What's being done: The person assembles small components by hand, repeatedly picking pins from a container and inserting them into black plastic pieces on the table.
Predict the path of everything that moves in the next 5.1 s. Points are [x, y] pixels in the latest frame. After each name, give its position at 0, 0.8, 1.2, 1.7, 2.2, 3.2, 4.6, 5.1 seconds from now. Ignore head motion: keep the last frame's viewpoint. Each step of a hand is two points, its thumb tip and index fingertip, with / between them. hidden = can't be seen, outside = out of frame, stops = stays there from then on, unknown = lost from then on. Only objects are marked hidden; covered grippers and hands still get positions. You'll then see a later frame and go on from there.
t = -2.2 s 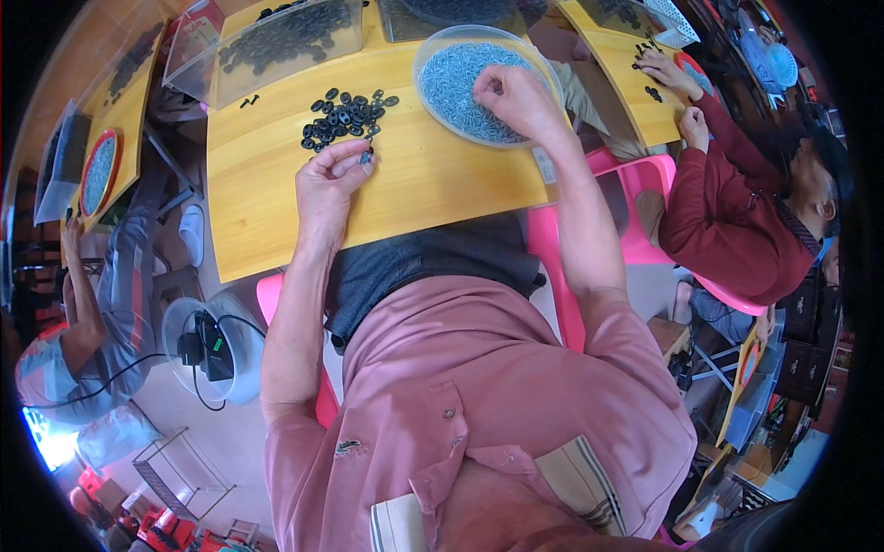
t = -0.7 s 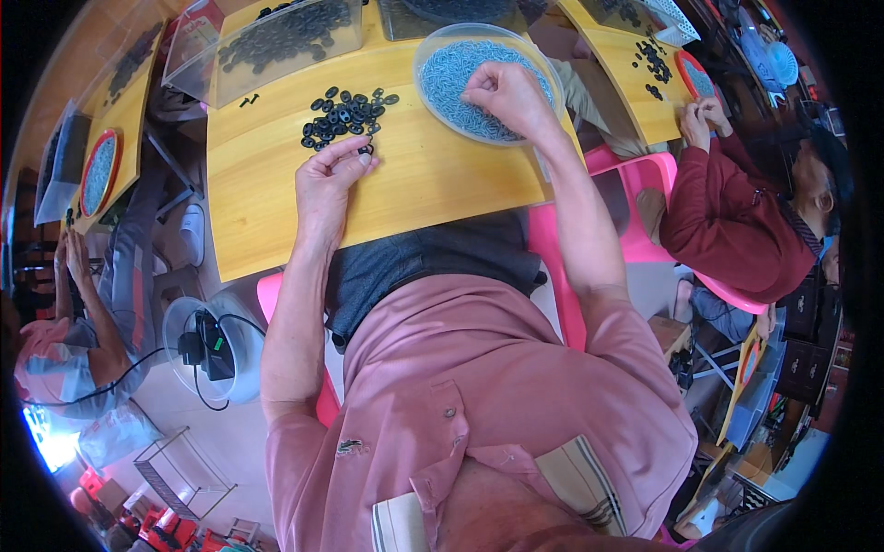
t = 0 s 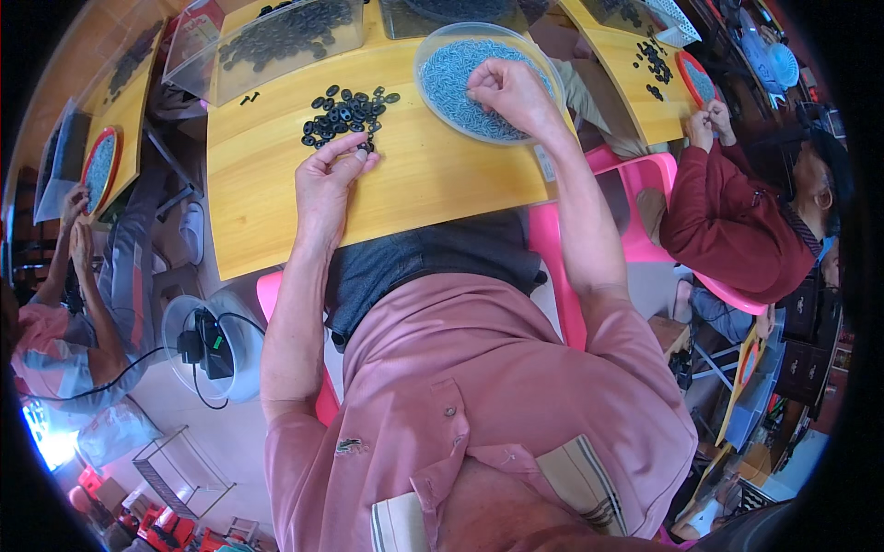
small black plastic insert: [366, 148] [367, 149] [369, 150] [382, 153] [384, 151] [353, 131] [361, 139] [373, 144]
black oval plastic shell: hidden hidden hidden [315, 160] [315, 160] hidden [380, 148] [388, 137]
left hand: [361, 152]/[364, 137] [364, 154]/[367, 138] [364, 155]/[367, 139] [378, 154]/[379, 142] [379, 154]/[379, 143] [346, 141]/[345, 129] [355, 144]/[354, 131] [368, 148]/[367, 135]
right hand: [472, 94]/[475, 91] [473, 102]/[472, 97] [471, 93]/[465, 90] [401, 139]/[399, 139] [401, 142]/[400, 141] [394, 130]/[393, 129] [385, 153]/[383, 147] [392, 142]/[387, 138]

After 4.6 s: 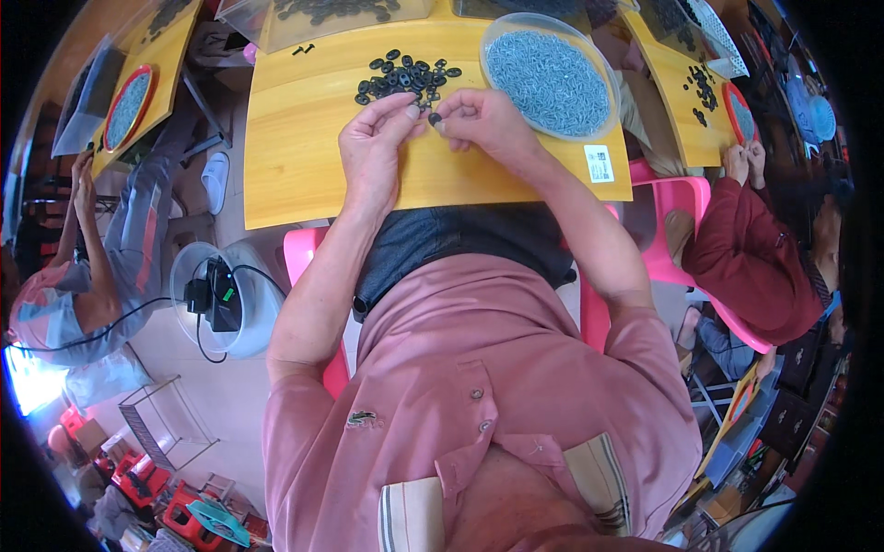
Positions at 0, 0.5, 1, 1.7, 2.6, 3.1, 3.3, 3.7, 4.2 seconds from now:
small black plastic insert: [418, 106] [430, 114] [425, 109] [427, 111] [432, 118] [433, 119] [433, 120] [433, 120] hidden
left hand: [413, 110]/[413, 97] [425, 116]/[425, 104] [418, 114]/[418, 101] [419, 116]/[421, 104] [426, 120]/[427, 108] [424, 120]/[425, 110] [425, 122]/[426, 111] [425, 122]/[425, 112] [446, 136]/[442, 109]

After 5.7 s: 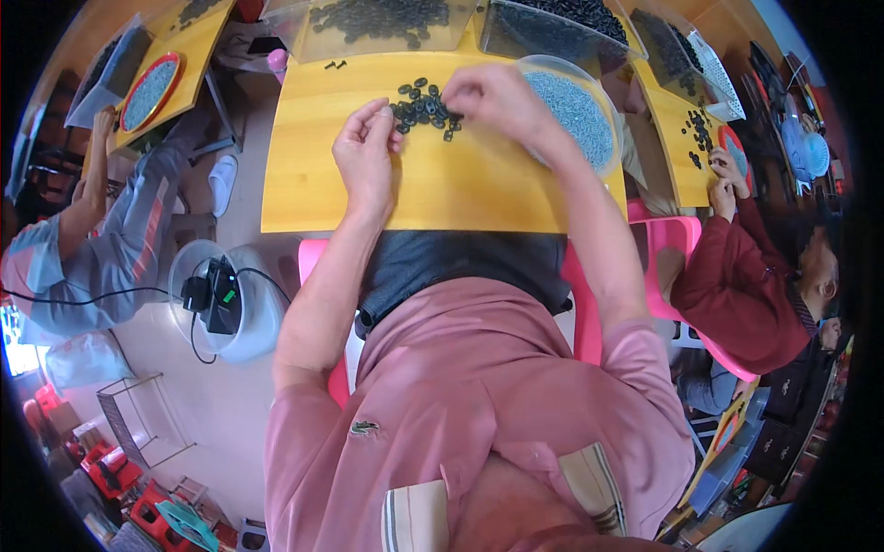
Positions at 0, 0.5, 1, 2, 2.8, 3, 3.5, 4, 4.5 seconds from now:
small black plastic insert: [447, 135] [448, 140] [451, 148] [444, 142] [451, 144] [455, 146] [456, 145] [422, 120] [340, 96]
left hand: [389, 109]/[389, 101] [420, 124]/[422, 118] [444, 152]/[443, 133] [439, 148]/[443, 135] [448, 146]/[448, 134] [450, 148]/[450, 136] [451, 149]/[451, 138] [422, 128]/[419, 117] [339, 101]/[330, 93]
right hand: [459, 94]/[454, 90] [459, 138]/[458, 132] [459, 141]/[456, 140] [547, 124]/[543, 120] [479, 138]/[472, 133] [473, 137]/[468, 131] [474, 140]/[469, 134] [493, 134]/[489, 124] [583, 97]/[582, 87]

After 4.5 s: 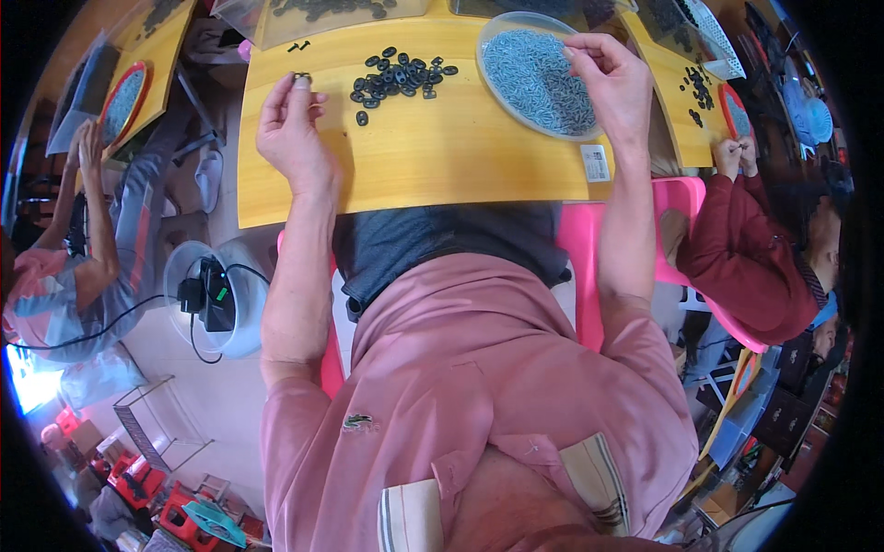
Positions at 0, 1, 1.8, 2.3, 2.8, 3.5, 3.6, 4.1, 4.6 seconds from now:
small black plastic insert: [303, 77] [242, 96] [260, 88] [365, 83] [519, 181] [519, 183] [519, 182] [511, 182] [500, 167]
left hand: [302, 82]/[293, 75] [239, 97]/[228, 95] [258, 91]/[252, 86] [358, 88]/[353, 78] [508, 182]/[510, 169] [511, 188]/[515, 177] [512, 188]/[515, 177] [505, 186]/[509, 176] [496, 172]/[498, 160]
right hand: [568, 52]/[566, 42] [541, 126]/[543, 113] [558, 118]/[559, 113] [558, 83]/[560, 72] [541, 83]/[542, 73] [544, 75]/[546, 72] stops

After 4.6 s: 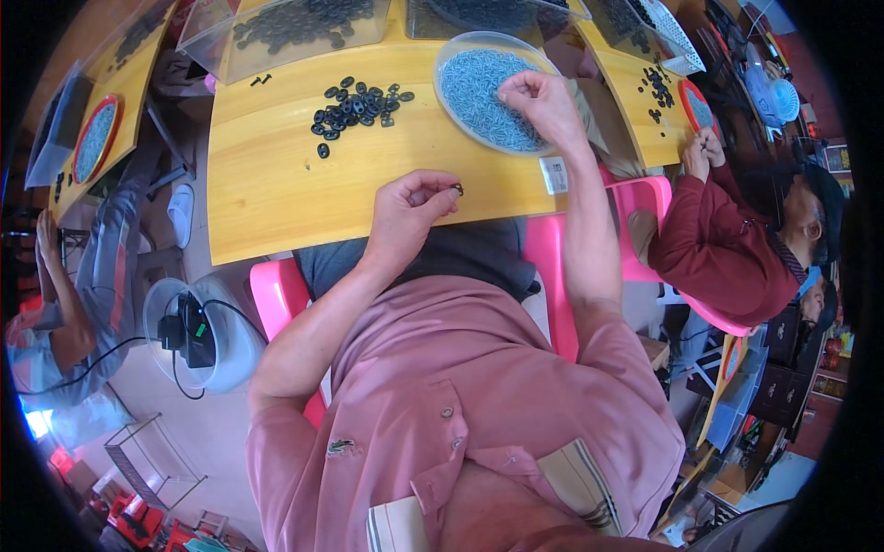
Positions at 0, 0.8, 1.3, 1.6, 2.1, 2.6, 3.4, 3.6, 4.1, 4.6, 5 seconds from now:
small black plastic insert: [459, 189] [460, 190] [441, 174] [413, 153] [410, 151] [407, 151] [404, 148] [406, 147] [400, 144] [286, 112] [303, 115]
small metal pin: hidden hidden [486, 91] [432, 133] [415, 147] [411, 150] [413, 135] [409, 144] hidden hidden hidden
left hand: [454, 194]/[456, 182] [455, 193]/[456, 183] [434, 178]/[436, 167] [410, 158]/[409, 147] [405, 157]/[406, 145] [403, 155]/[402, 146] [398, 152]/[398, 143] [400, 152]/[399, 142] [393, 147]/[391, 137] [282, 118]/[277, 110] [302, 122]/[294, 112]
right hand: [503, 94]/[504, 92] [495, 84]/[496, 78] [497, 88]/[494, 84] [447, 131]/[438, 127] [427, 146]/[422, 143] [420, 147]/[419, 145] [426, 136]/[419, 134] [420, 145]/[418, 142] [418, 144]/[416, 142] [336, 148]/[330, 144] [344, 155]/[347, 147]

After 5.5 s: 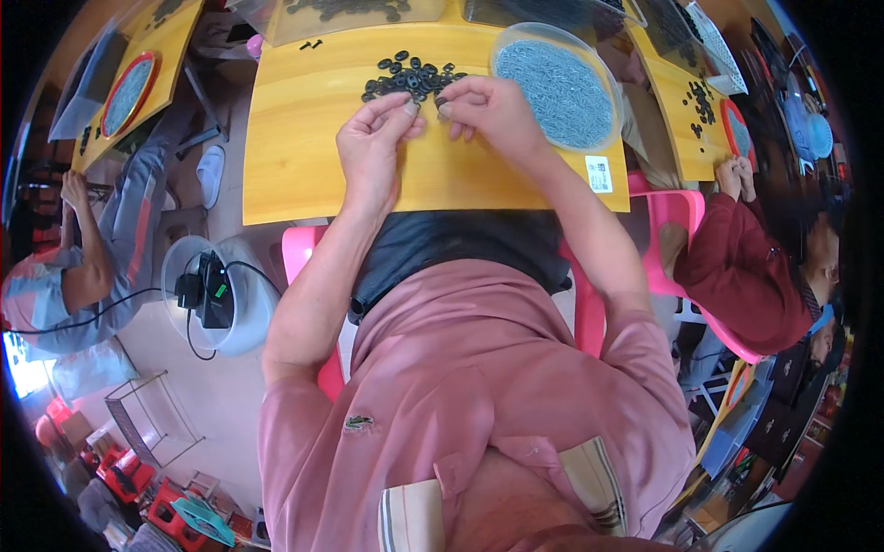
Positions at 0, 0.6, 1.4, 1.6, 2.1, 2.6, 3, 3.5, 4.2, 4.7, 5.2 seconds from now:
small black plastic insert: [414, 102] [429, 115] [433, 117] [433, 117] [435, 121] hidden hidden hidden hidden hidden hidden
black oval plastic shell: [442, 102] [445, 108] [443, 114] [442, 115] [443, 120] [445, 118] [446, 133] [444, 128] hidden hidden hidden
left hand: [407, 107]/[403, 96] [426, 119]/[425, 109] [429, 122]/[429, 110] [429, 121]/[429, 111] [432, 125]/[428, 115] [441, 129]/[439, 108] [449, 146]/[444, 126] [444, 138]/[439, 117] [478, 184]/[454, 180] [481, 186]/[457, 179] [477, 176]/[457, 174]
right hand: [446, 113]/[443, 105] [454, 110]/[446, 105] [451, 112]/[445, 114] [452, 113]/[446, 116] [452, 117]/[447, 122] [455, 113]/[454, 128] [448, 131]/[457, 140] [449, 127]/[457, 137] [418, 85]/[417, 81] [422, 94]/[418, 84] [462, 82]/[458, 77]

